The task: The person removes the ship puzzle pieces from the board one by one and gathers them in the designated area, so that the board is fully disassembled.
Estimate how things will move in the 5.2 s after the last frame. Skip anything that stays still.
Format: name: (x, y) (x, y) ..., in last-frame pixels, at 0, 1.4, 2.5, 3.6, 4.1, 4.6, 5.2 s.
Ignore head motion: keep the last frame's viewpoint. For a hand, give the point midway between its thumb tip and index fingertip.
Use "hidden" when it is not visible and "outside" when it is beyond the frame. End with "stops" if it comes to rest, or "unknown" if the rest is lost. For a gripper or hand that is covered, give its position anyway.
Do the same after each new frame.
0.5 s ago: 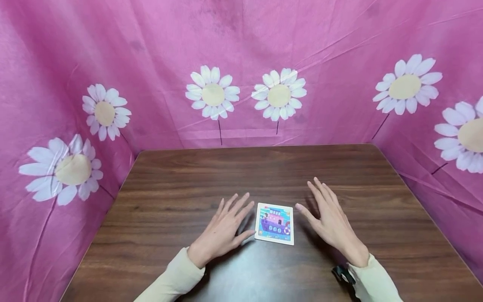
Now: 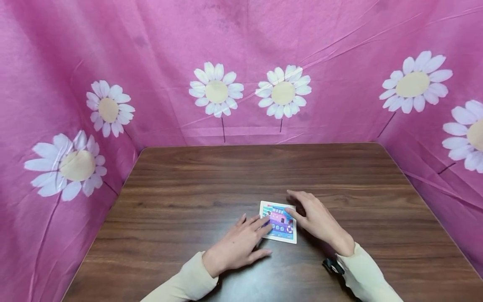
teal and white striped corner puzzle piece: (268, 210) (268, 210) (268, 210) (276, 201) (295, 192) (302, 193) (301, 194)
left hand: (278, 240) (284, 251) stops
right hand: (292, 202) (275, 210) (273, 210) (283, 200) (303, 190) (307, 193) (310, 193)

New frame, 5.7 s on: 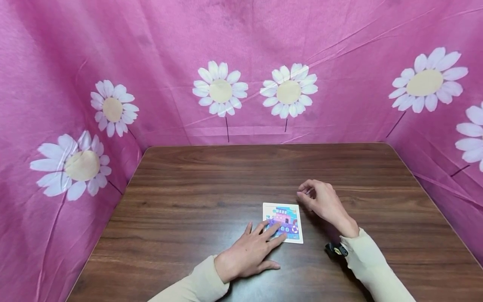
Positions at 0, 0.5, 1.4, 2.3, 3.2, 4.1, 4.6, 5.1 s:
blue puzzle piece with ship windows: (281, 211) (281, 211) (281, 211) (281, 211) (281, 211) (282, 211) (284, 209) (302, 190)
right hand: (305, 194) (287, 206) (282, 214) (282, 216) (284, 213) (284, 211) (287, 209) (307, 190)

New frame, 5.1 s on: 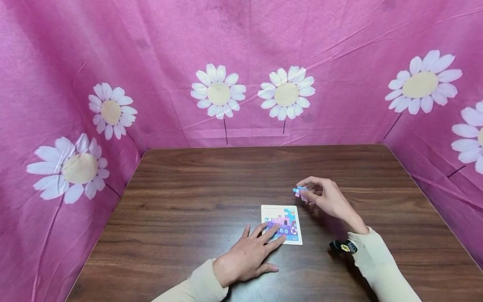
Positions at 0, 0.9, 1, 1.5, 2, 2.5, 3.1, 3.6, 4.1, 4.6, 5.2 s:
blue puzzle piece with ship windows: (300, 191) (319, 192) (319, 193) (321, 194) stops
right hand: (305, 191) (325, 191) (325, 192) (326, 193) (320, 190) (303, 196) (292, 206) (289, 213) (290, 215) (290, 216) (291, 208)

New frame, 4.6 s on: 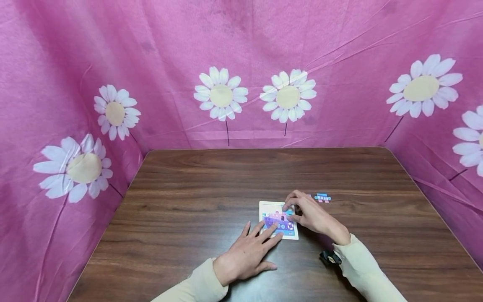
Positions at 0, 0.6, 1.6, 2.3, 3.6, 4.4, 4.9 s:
light blue corner puzzle piece: (288, 210) (288, 209) (299, 200) (324, 189) (340, 199) stops
right hand: (291, 217) (292, 210) (303, 199) (330, 187) (346, 197) (333, 187) (312, 195)

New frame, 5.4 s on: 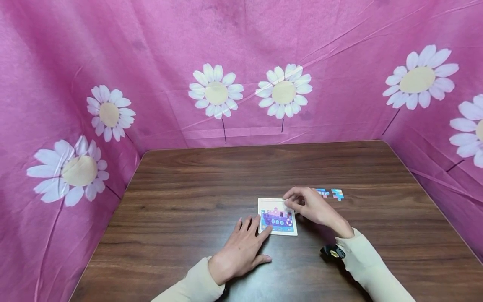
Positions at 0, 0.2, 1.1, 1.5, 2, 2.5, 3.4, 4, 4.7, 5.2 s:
purple ship bow puzzle piece: (267, 216) (267, 216) (267, 216) (267, 216) (268, 216) (270, 216) (282, 206) (298, 198) (309, 202) (310, 208)
right hand: (291, 204) (285, 209) (276, 216) (276, 217) (276, 216) (276, 216) (290, 205) (306, 197) (318, 201) (320, 207)

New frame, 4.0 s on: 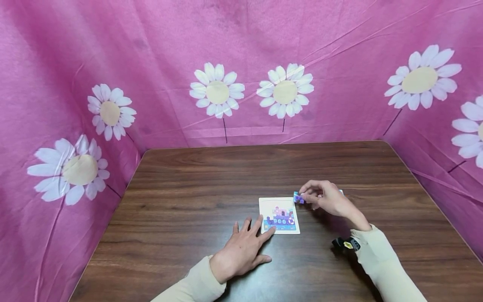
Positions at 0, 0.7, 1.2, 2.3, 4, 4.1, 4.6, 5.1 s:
purple ship bow puzzle piece: (299, 198) (310, 202) (311, 208) (311, 209) hidden hidden hidden hidden
right hand: (307, 198) (319, 201) (321, 207) (316, 199) (284, 213) stops

